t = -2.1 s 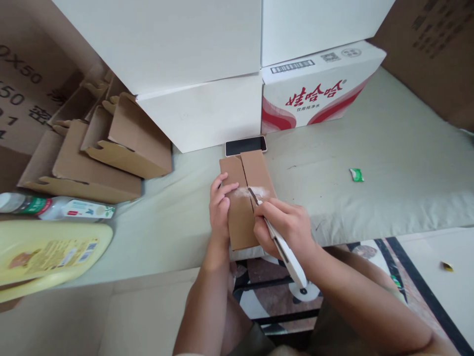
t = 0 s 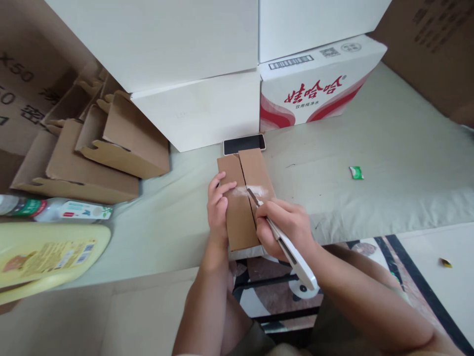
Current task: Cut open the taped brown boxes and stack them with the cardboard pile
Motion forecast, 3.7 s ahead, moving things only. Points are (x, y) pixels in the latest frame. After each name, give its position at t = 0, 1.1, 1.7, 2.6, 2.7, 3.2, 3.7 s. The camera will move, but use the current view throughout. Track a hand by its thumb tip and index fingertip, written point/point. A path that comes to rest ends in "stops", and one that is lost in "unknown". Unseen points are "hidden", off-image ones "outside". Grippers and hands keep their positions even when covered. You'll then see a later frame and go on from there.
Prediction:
small taped brown cardboard box: (245, 198) (245, 198) (245, 198) (246, 199) (245, 199) (237, 200) (233, 196)
white utility knife: (288, 247) (288, 247) (297, 251) (300, 247) (303, 245) (294, 237) (283, 197)
left hand: (221, 195)/(234, 187) (222, 195)/(234, 186) (220, 195)/(234, 186) (222, 196)/(234, 185) (222, 196)/(234, 185) (207, 198)/(218, 187) (189, 190)/(200, 189)
right hand: (264, 218)/(260, 228) (263, 218)/(260, 227) (268, 222)/(267, 235) (272, 220)/(270, 233) (274, 220)/(272, 233) (264, 219)/(266, 212) (270, 185)/(271, 179)

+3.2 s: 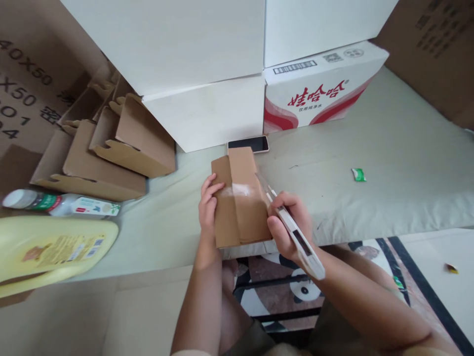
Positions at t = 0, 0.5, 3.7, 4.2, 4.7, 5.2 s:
small taped brown cardboard box: (241, 199) (237, 195) (261, 226) (271, 251) (241, 178) (262, 180)
white utility knife: (296, 233) (286, 196) (321, 180) (332, 190) (324, 178) (336, 177)
left hand: (212, 195)/(223, 186) (195, 188)/(206, 187) unknown
right hand: (267, 216)/(270, 210) (273, 185)/(274, 179) (295, 176)/(301, 165) (289, 181)/(294, 178) (306, 166)/(299, 171) (317, 161)/(298, 165)

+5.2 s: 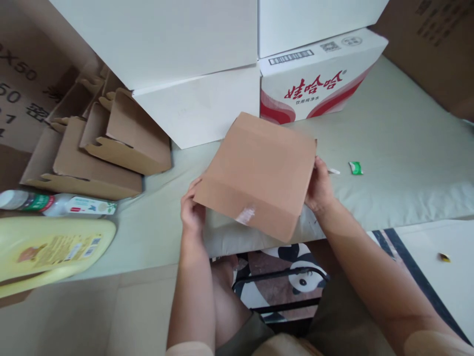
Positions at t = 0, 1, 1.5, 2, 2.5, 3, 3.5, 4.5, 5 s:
small taped brown cardboard box: (258, 175) (258, 192) (293, 185) outside hidden hidden hidden hidden hidden
white utility knife: (332, 171) (331, 174) (398, 188) (422, 159) (444, 133) (210, 155) (140, 140) (305, 180) (309, 197)
small taped brown cardboard box: (130, 133) (130, 133) (130, 133) (130, 133) (130, 133) (130, 133) (146, 137) (247, 189) (246, 197)
left hand: (192, 191)/(206, 186) (223, 192)/(206, 176) (197, 181)/(199, 176) (224, 187)/(225, 187) (221, 187)/(224, 186) (190, 201)/(197, 198) (166, 203)/(169, 201) (193, 183)/(203, 182) (202, 185)/(207, 180)
right hand: (313, 155)/(294, 160) (297, 167)/(294, 168) (343, 177)/(341, 181) outside (394, 134)/(388, 136) (204, 168)/(192, 162) (147, 138)/(156, 146) (291, 179)/(286, 168) (292, 195)/(276, 193)

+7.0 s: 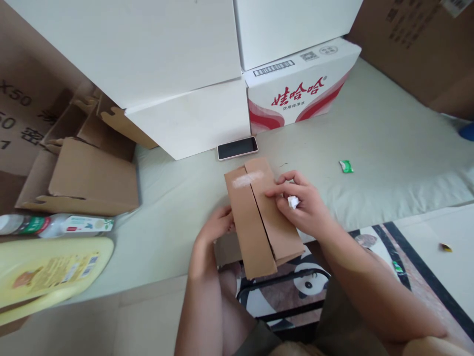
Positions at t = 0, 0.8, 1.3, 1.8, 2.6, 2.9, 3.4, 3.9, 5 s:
white utility knife: (292, 200) (291, 213) (290, 224) (289, 223) (304, 231) (303, 231) (304, 231) (303, 232) (309, 233)
small taped brown cardboard box: (262, 218) (254, 225) stops
left hand: (241, 208)/(240, 204) (225, 193)/(224, 183) stops

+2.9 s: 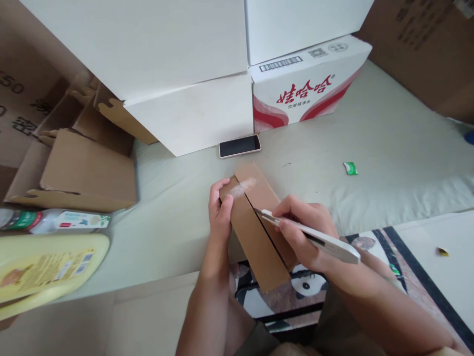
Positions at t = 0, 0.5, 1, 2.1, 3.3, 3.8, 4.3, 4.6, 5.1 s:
white utility knife: (311, 235) (311, 235) (310, 236) (318, 238) (320, 240) stops

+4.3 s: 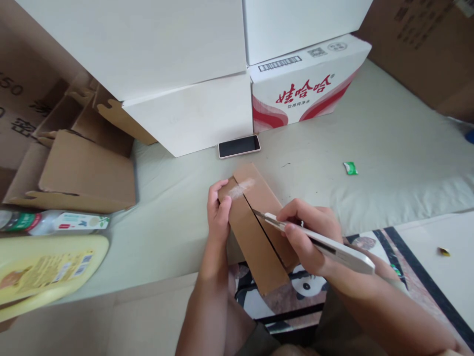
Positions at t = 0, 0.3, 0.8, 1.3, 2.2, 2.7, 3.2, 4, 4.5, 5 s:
white utility knife: (319, 242) (319, 243) (319, 244) (317, 243) (335, 257) (304, 218) (276, 230) (305, 184) (283, 176) hidden
small taped brown cardboard box: (258, 228) (258, 228) (259, 228) (259, 228) (259, 228) (260, 228) (259, 227) hidden hidden (251, 185)
right hand: (283, 224)/(283, 231) (282, 225)/(283, 231) (280, 225)/(282, 231) (279, 226)/(281, 231) (296, 232)/(299, 249) (277, 210)/(278, 207) (263, 215)/(259, 216) (292, 181)/(292, 178) (278, 208)/(266, 194) (265, 212)/(264, 197)

